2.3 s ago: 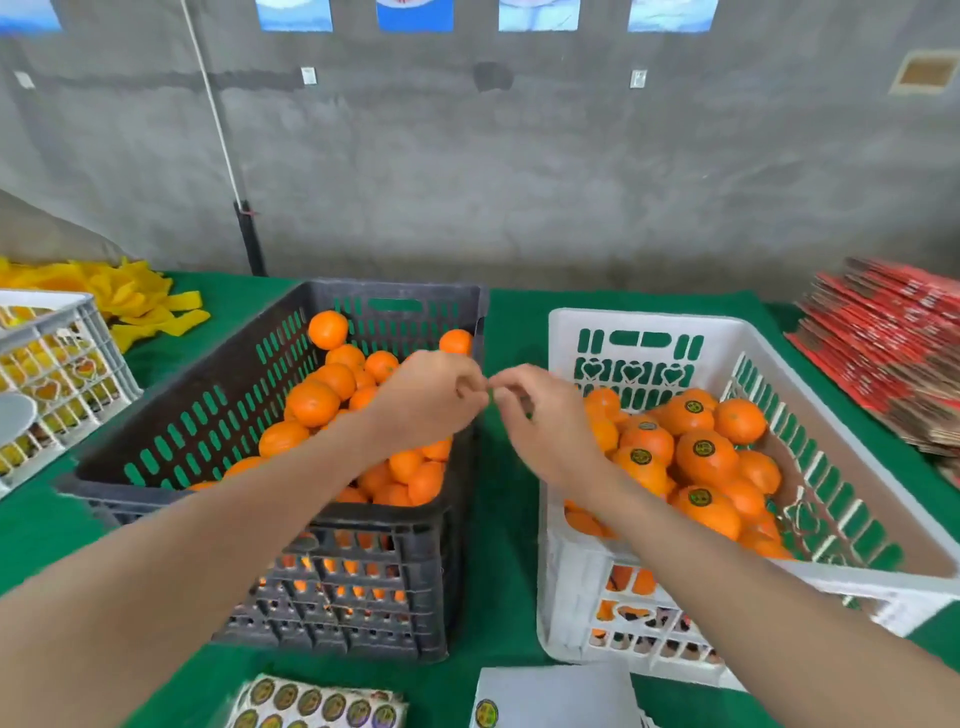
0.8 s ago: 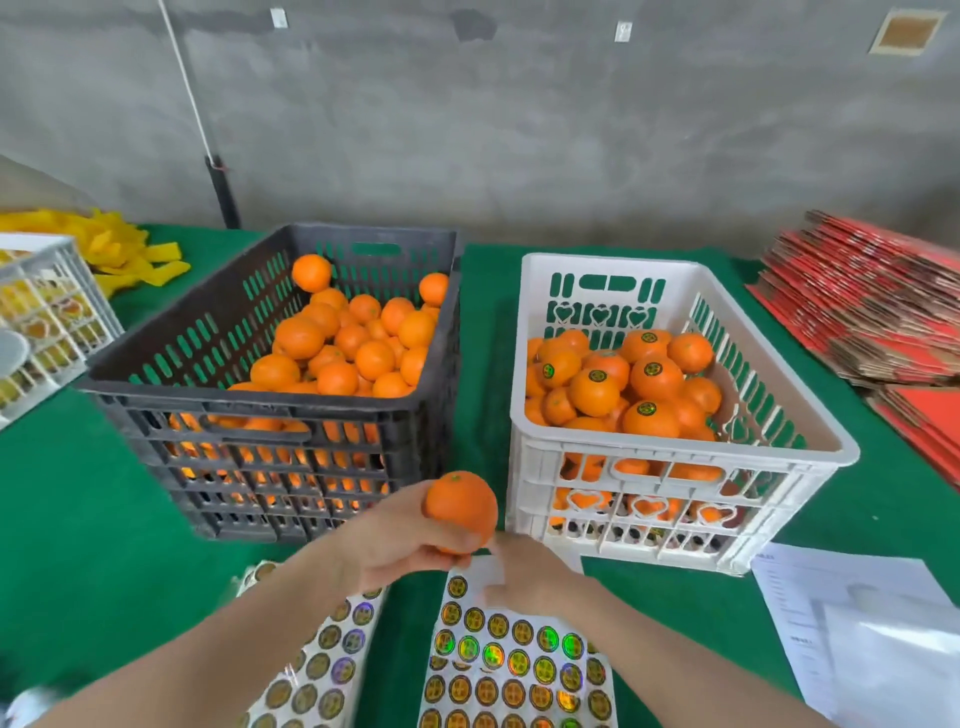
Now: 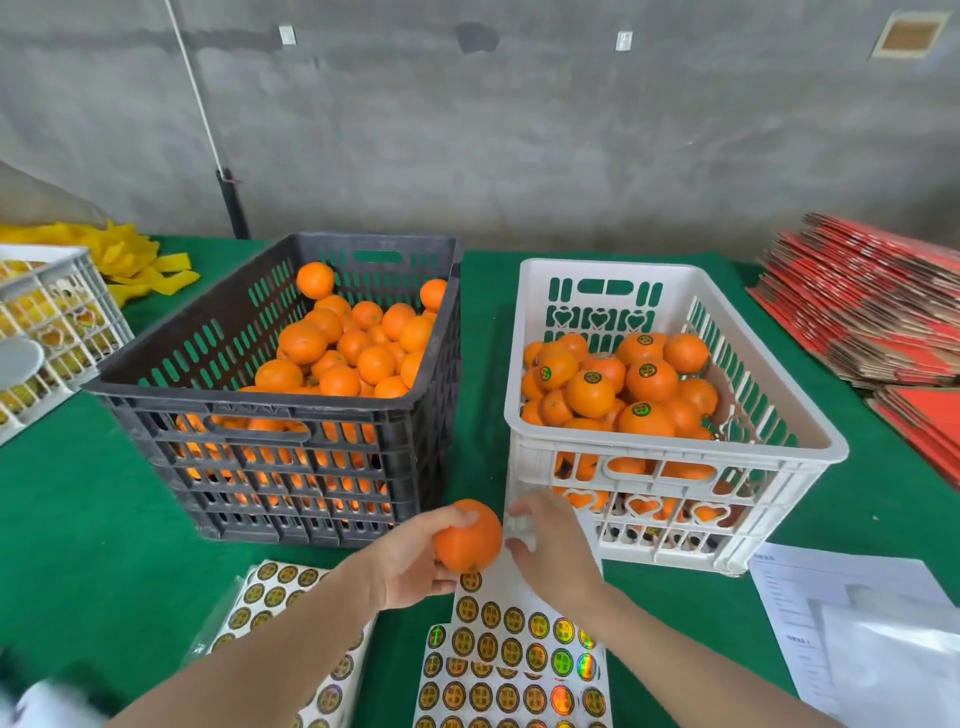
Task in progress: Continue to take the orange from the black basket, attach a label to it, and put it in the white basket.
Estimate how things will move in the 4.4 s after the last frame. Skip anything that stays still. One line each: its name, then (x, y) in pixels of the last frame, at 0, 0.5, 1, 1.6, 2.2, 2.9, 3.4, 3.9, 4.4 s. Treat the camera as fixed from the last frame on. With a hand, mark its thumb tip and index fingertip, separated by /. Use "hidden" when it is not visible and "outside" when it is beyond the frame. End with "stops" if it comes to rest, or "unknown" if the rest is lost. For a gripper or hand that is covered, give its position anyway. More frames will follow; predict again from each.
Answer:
orange: (468, 536) (471, 524) (453, 545) (475, 527) (520, 487) (591, 327) (596, 332) stops
partly used sticker sheet: (522, 600) (519, 608) (489, 612) (485, 607) (484, 598) (489, 580) stops
round holographic sticker: hidden hidden (497, 562) (496, 531) (534, 488) (594, 315) hidden hidden hidden
left hand: (490, 532)/(483, 527) (482, 500)/(496, 531) (473, 536)/(467, 538) (490, 540)/(494, 509) (531, 486)/(535, 466) (528, 375)/(550, 368) (525, 339)/(539, 331) (287, 425)/(279, 401) (382, 356)/(394, 319)
right hand: (505, 531)/(504, 508) (479, 557)/(474, 554) (503, 562)/(497, 567) (492, 517)/(494, 524) (516, 485)/(536, 411) (581, 339)/(588, 305) (550, 303)/(555, 279) (391, 346)/(384, 347) (404, 344)/(392, 344)

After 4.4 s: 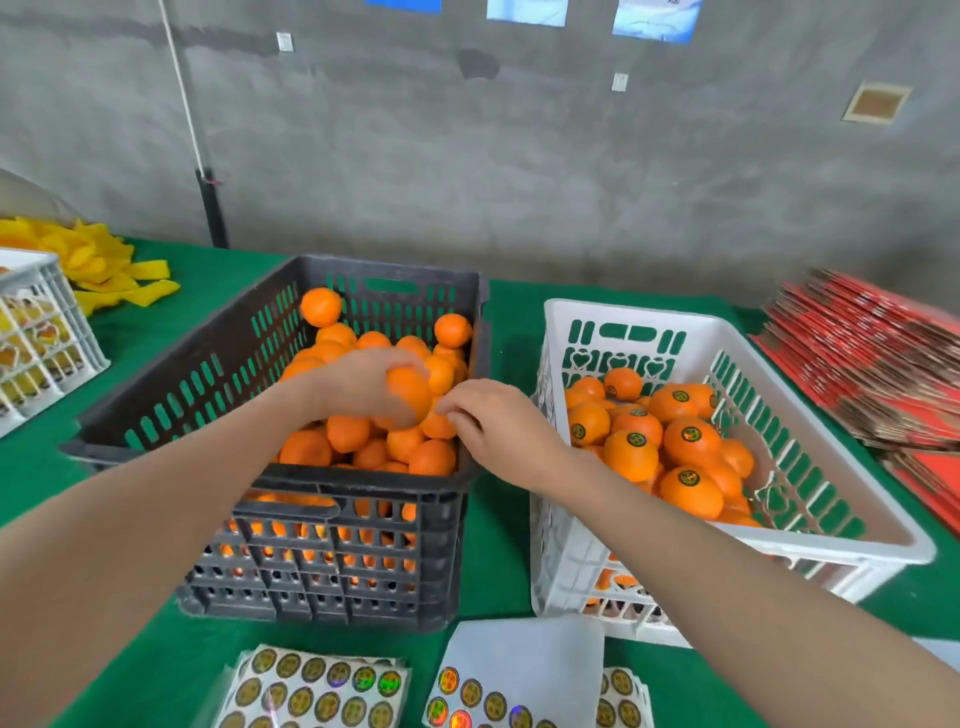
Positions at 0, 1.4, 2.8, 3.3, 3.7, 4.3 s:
orange: (402, 395) (496, 639) (492, 666) (506, 655) (541, 609) (654, 395)
partly used sticker sheet: (518, 683) (542, 698) (556, 720) stops
round holographic sticker: hidden hidden (542, 669) (527, 665) (560, 631) (674, 399)
left hand: (417, 411)/(429, 368) (502, 625)/(515, 640) (478, 606)/(514, 625) (503, 600)/(526, 612) (536, 562)/(561, 549) (612, 414)/(634, 409)
right hand: (452, 404)/(434, 402) (518, 681)/(515, 666) (537, 650)/(536, 664) (524, 643)/(534, 659) (561, 620)/(603, 516) (635, 417)/(663, 361)

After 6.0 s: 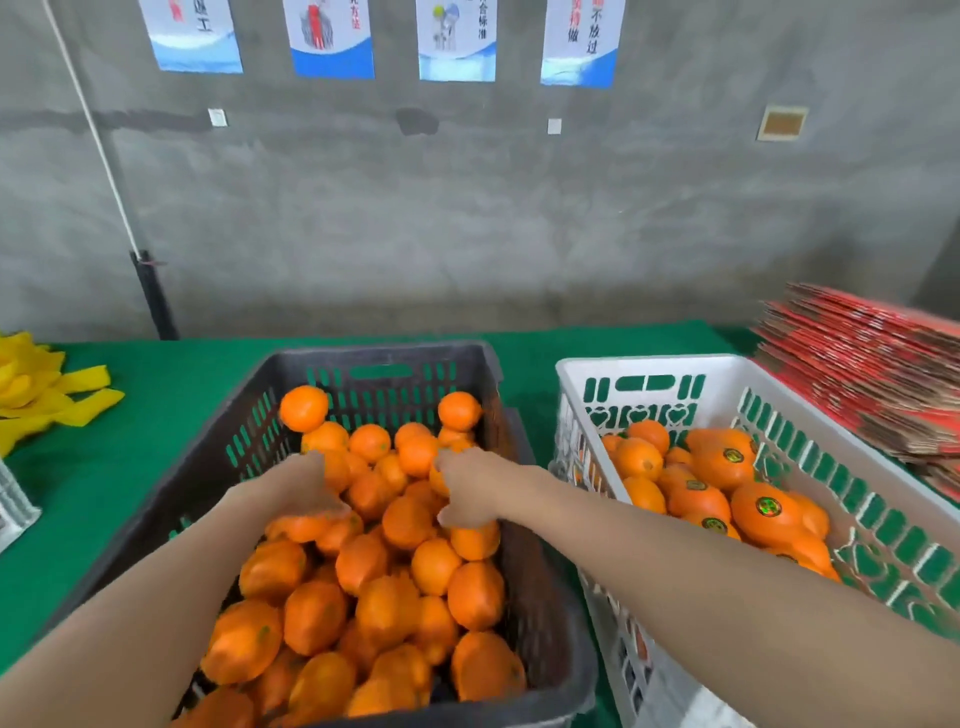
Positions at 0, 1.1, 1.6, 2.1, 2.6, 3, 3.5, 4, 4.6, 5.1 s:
orange: hidden hidden hidden (353, 485) (377, 619) (503, 652) outside outside outside outside
orange: (305, 408) (305, 408) (308, 403) (323, 444) stops
orange: (459, 410) (459, 410) (456, 407) (457, 424) (457, 441) stops
left hand: (345, 503)/(318, 489) (313, 482)/(320, 449) (304, 427)/(319, 380) (353, 498)/(360, 448) (373, 500)/(379, 480) (462, 680)/(499, 559) outside/(746, 682) outside outside outside
right hand: (443, 510)/(446, 482) (427, 526)/(416, 504) (436, 472)/(421, 424) (442, 472)/(441, 420) (525, 614)/(449, 583) (548, 527)/(490, 513) outside/(757, 694) outside outside outside

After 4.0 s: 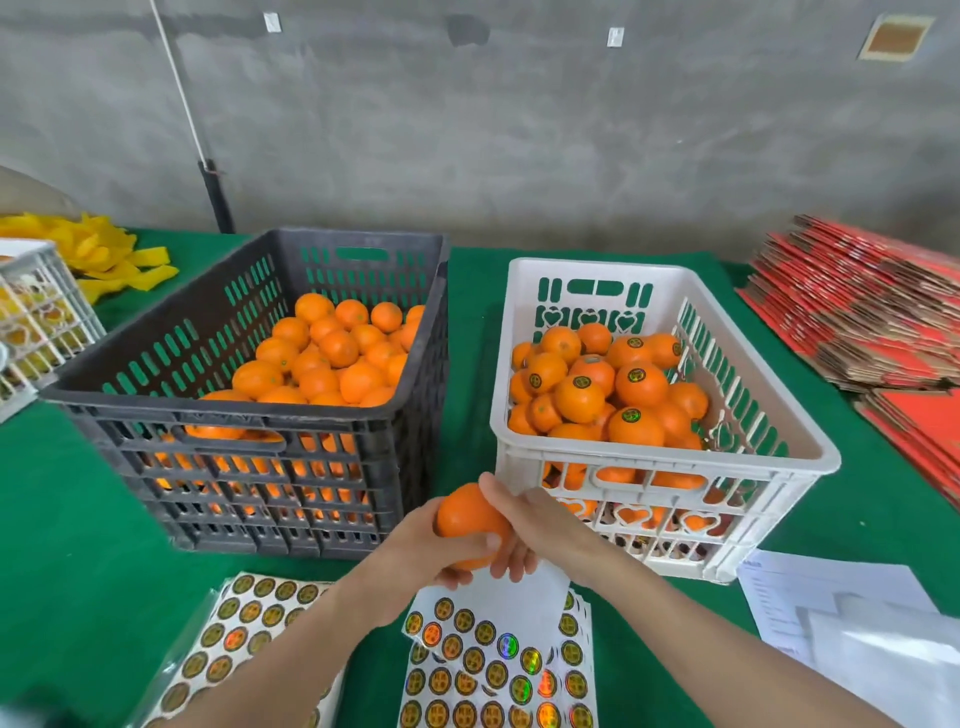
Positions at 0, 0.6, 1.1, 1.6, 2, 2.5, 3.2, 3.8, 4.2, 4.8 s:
orange: (473, 524) (448, 549) (455, 546) (450, 574) (455, 550) (459, 535) (571, 367) (531, 409) stops
partly used sticker sheet: (487, 623) (495, 612) (504, 602) (495, 619) stops
round holographic sticker: hidden hidden (481, 598) (497, 580) (481, 558) (475, 540) (592, 370) hidden hidden hidden
left hand: (499, 550)/(482, 515) (465, 534)/(467, 552) (469, 529)/(471, 541) (479, 575)/(462, 571) (459, 545)/(485, 530) (468, 533)/(485, 505) (475, 350)/(540, 381) (475, 381)/(502, 397) (363, 326)/(380, 309) (370, 383)/(400, 335)
right hand: (478, 475)/(483, 553) (471, 589)/(468, 589) (477, 588)/(477, 586) (504, 579)/(496, 588) (483, 542)/(481, 553) (467, 529)/(473, 521) (537, 401)/(566, 325) (530, 412)/(515, 391) (405, 348)/(402, 342) (417, 347)/(396, 338)

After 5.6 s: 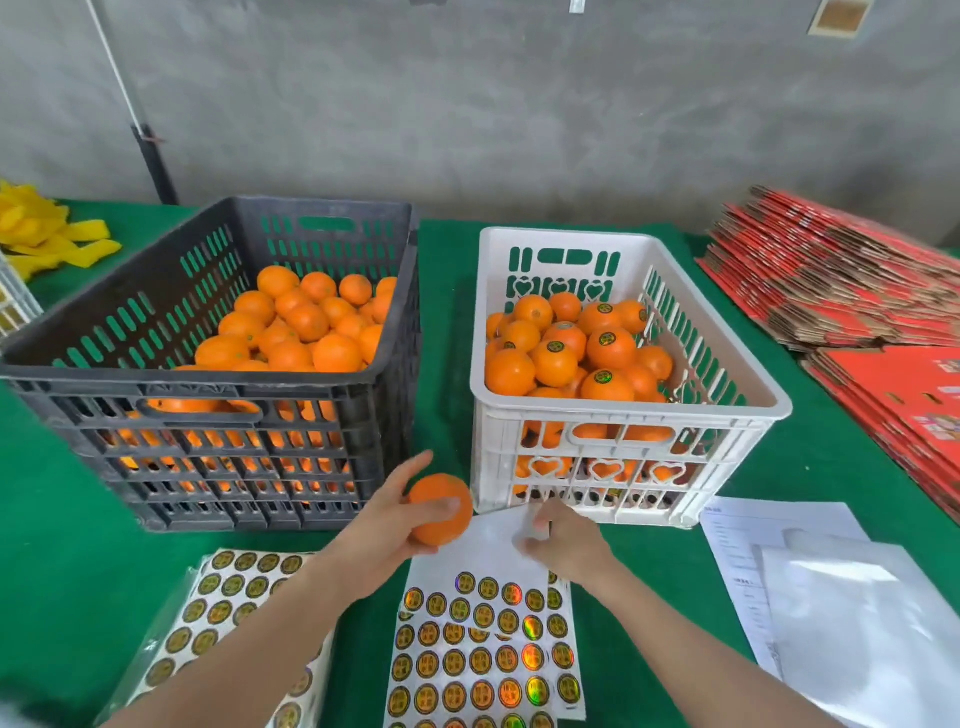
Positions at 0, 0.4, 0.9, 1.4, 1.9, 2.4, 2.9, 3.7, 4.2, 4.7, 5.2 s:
orange: (438, 509) (422, 538) (430, 548) (428, 535) (428, 530) (434, 535) (438, 531) (578, 345) (554, 362) stops
partly used sticker sheet: (480, 573) (469, 568) (477, 559) (480, 559) (479, 557) (485, 568) (480, 576) (529, 517) (520, 488) (498, 499) (461, 493)
round holographic sticker: hidden hidden hidden (475, 567) (478, 567) (461, 536) (448, 526) (590, 333) (555, 345) stops
left hand: (461, 500)/(452, 466) (444, 528)/(429, 524) (447, 548)/(452, 530) (443, 527)/(452, 519) (439, 509)/(450, 522) (447, 533)/(463, 519) (456, 525)/(475, 520) (481, 512)/(487, 504) (467, 496)/(470, 491) (465, 484)/(480, 486) (454, 513)/(465, 491)
right hand: (520, 539)/(531, 523) (514, 532)/(507, 509) (495, 537)/(490, 527) (474, 580)/(471, 572) (476, 554)/(474, 539) (462, 527)/(461, 536) (448, 514)/(452, 511) (569, 359)/(574, 320) (563, 349)/(564, 341) (512, 520)/(510, 494) (486, 514)/(485, 505)

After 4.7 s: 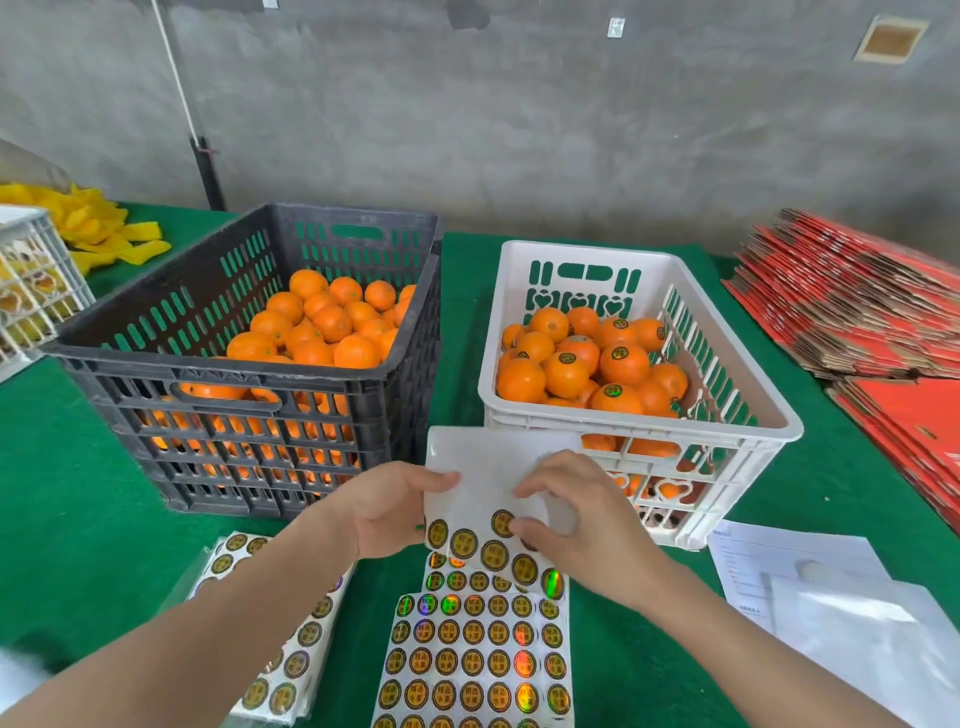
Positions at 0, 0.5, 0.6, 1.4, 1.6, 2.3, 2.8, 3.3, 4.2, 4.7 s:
orange: hidden hidden hidden (351, 353) (351, 353) (351, 353) (354, 347) (357, 341) (474, 353) (482, 399)
partly used sticker sheet: (499, 503) (464, 494) (462, 495) (457, 536) (454, 544) (446, 568) stops
round holographic sticker: hidden (507, 530) (507, 530) (496, 556) (492, 560) (407, 338) (371, 298) (394, 287) (500, 339) (499, 398)
left hand: (466, 483)/(481, 487) (454, 511)/(466, 491) (454, 507)/(466, 495) (449, 548)/(451, 535) (447, 552)/(451, 538) (389, 403)/(393, 423) unknown
right hand: (509, 521)/(509, 496) (484, 514)/(484, 505) (478, 516)/(480, 510) (470, 545)/(469, 537) (474, 564)/(470, 569) (412, 336)/(412, 341) (378, 328)/(369, 296) (395, 301)/(397, 287) (508, 332)/(500, 342) (498, 386)/(500, 395)

